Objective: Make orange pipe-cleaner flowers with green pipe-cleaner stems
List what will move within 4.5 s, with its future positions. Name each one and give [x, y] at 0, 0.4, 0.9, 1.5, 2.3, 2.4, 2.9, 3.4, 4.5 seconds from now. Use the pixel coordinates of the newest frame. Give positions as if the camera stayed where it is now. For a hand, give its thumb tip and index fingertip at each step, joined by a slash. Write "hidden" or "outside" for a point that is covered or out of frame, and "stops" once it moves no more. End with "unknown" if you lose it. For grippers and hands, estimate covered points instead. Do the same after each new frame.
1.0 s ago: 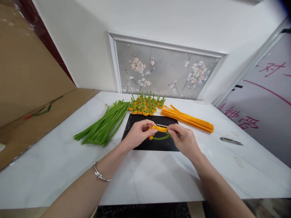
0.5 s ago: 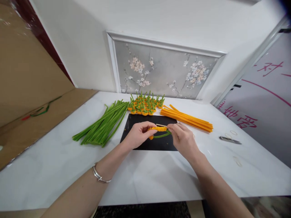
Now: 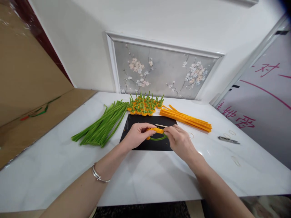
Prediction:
orange pipe-cleaner flower with green stem: [157, 131] [156, 132] [158, 129] [157, 130] [158, 132] [158, 132] [157, 126] [154, 125] [164, 139]
left hand: [156, 132]/[158, 129] [156, 132]/[157, 129] [155, 128]/[155, 127] [156, 130]/[156, 129] [158, 134]/[153, 130] [158, 134]/[154, 131] [154, 124]/[154, 121] [152, 125]/[152, 124] [160, 133]/[163, 134]
right hand: [168, 131]/[163, 134] [164, 135]/[159, 133] [168, 131]/[162, 130] [170, 133]/[160, 131] [166, 134]/[160, 129] [166, 134]/[161, 129] [163, 135]/[157, 134] [160, 135]/[158, 138] [162, 131]/[161, 135]

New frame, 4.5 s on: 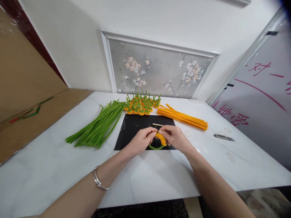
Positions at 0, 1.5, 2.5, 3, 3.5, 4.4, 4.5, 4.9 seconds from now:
orange pipe-cleaner flower with green stem: [161, 139] [156, 132] [161, 128] [164, 127] [154, 136] [152, 132] [152, 134] [149, 133]
left hand: [157, 133]/[159, 134] [158, 137]/[163, 126] [154, 132]/[159, 127] [156, 133]/[160, 130] [158, 130]/[156, 138] [160, 137]/[158, 124] [160, 141]/[161, 129] [154, 136]/[154, 133]
right hand: [159, 131]/[158, 134] [181, 118]/[179, 120] [169, 124]/[168, 131] [173, 120]/[175, 129] [161, 129]/[162, 134] [161, 131]/[159, 135] [160, 132]/[160, 138] [161, 134]/[164, 141]

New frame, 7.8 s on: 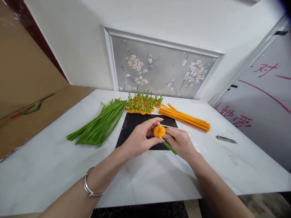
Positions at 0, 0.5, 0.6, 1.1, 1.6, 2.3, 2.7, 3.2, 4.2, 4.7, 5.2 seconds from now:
left hand: [162, 140]/[164, 121] [162, 137]/[164, 122] [161, 137]/[164, 123] [161, 138]/[165, 133] [162, 133]/[161, 126] [164, 138]/[168, 128] [166, 139]/[169, 129] [163, 132]/[163, 127] [159, 128]/[159, 131] [157, 135]/[161, 134] [159, 134]/[160, 136]
right hand: [164, 134]/[164, 139] [165, 134]/[163, 135] [165, 134]/[163, 135] [163, 134]/[162, 137] [162, 136]/[159, 131] [162, 133]/[163, 139] [163, 132]/[161, 134] [164, 128]/[163, 130] [157, 139]/[156, 145] [160, 134]/[155, 136] [164, 131]/[157, 128]

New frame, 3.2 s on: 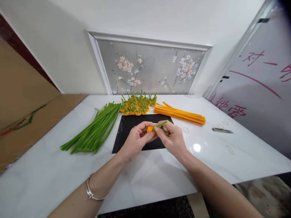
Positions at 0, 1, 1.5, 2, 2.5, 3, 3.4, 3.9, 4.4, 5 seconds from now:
orange pipe-cleaner flower with green stem: [151, 129] [151, 132] [148, 133] [151, 134] [150, 128] [148, 128] [150, 130] [154, 135] [150, 127] [153, 129]
left hand: [156, 133]/[156, 127] [153, 129]/[153, 131] [152, 136]/[155, 135] [153, 135]/[155, 137] [152, 128]/[151, 130] [152, 129]/[147, 130] [151, 134]/[157, 132] [155, 135]/[156, 138] [152, 127]/[148, 129] [152, 130]/[150, 131]
right hand: [157, 128]/[156, 130] [152, 140]/[151, 146] [154, 134]/[150, 137] [158, 131]/[151, 129] [154, 133]/[152, 136] [151, 135]/[149, 138] [154, 133]/[151, 136] [159, 128]/[154, 125] [155, 134]/[148, 134] [155, 130]/[151, 129]

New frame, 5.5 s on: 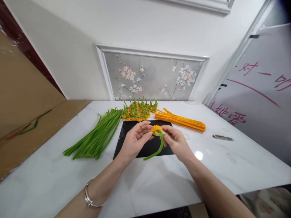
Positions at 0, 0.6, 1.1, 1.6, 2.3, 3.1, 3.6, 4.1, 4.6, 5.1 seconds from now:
orange pipe-cleaner flower with green stem: [157, 130] [156, 134] [154, 132] [156, 135] [156, 138] [156, 140] [157, 141] [157, 136] [155, 135] [155, 134]
left hand: [153, 134]/[151, 124] [154, 135]/[156, 128] [153, 135]/[153, 131] [154, 133]/[154, 133] [155, 136]/[158, 134] [157, 138]/[152, 132] [158, 136]/[153, 134] [157, 134]/[157, 133] [155, 133]/[154, 133] [156, 134]/[156, 131]
right hand: [160, 132]/[158, 131] [159, 133]/[159, 132] [156, 133]/[156, 131] [157, 135]/[158, 132] [156, 134]/[156, 134] [158, 137]/[156, 137] [160, 139]/[154, 138] [160, 133]/[158, 130] [157, 137]/[155, 132] [159, 134]/[158, 132]

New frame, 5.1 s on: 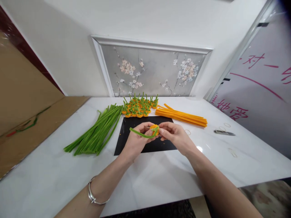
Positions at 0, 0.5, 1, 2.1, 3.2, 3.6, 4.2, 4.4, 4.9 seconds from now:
orange pipe-cleaner flower with green stem: [155, 130] [155, 130] [155, 130] [157, 128] [153, 135] [151, 135] [152, 134] [152, 134] [154, 135]
left hand: [156, 130]/[156, 126] [155, 131]/[156, 125] [151, 133]/[156, 130] [158, 137]/[161, 142] [157, 133]/[159, 131] [155, 137]/[157, 134] [156, 135]/[158, 130] [156, 136]/[158, 130] [157, 137]/[161, 132]
right hand: [159, 130]/[158, 128] [162, 129]/[160, 127] [156, 133]/[158, 134] [160, 129]/[161, 128] [161, 132]/[159, 136] [159, 134]/[157, 138] [158, 135]/[157, 139] [157, 138]/[155, 140] [155, 138]/[156, 137]

